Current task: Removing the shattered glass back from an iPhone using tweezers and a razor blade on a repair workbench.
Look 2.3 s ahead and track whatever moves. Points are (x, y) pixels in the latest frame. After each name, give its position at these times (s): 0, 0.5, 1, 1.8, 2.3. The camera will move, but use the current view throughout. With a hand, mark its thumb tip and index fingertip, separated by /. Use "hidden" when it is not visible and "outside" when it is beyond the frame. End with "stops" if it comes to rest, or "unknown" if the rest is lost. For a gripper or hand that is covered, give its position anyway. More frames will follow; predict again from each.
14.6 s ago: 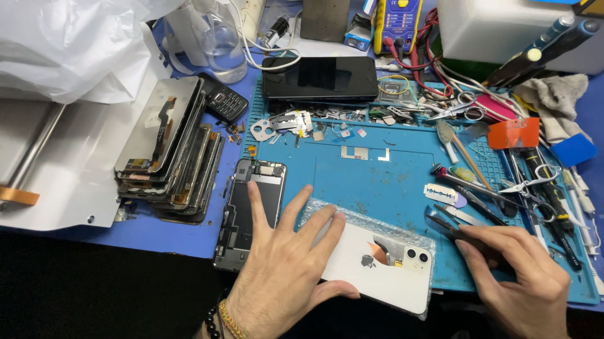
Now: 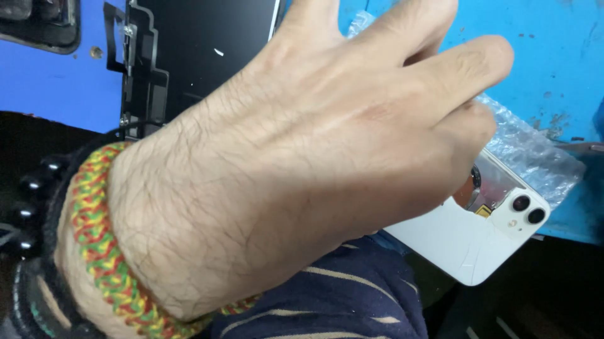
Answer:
white iPhone with shattered back: (453, 202) (478, 187) (533, 188) outside hidden
metal scalpel: hidden hidden (582, 157) outside outside
left hand: (398, 192)/(386, 157) (373, 133)/(441, 83) (394, 237)/(506, 85) (429, 246)/(520, 144) unknown

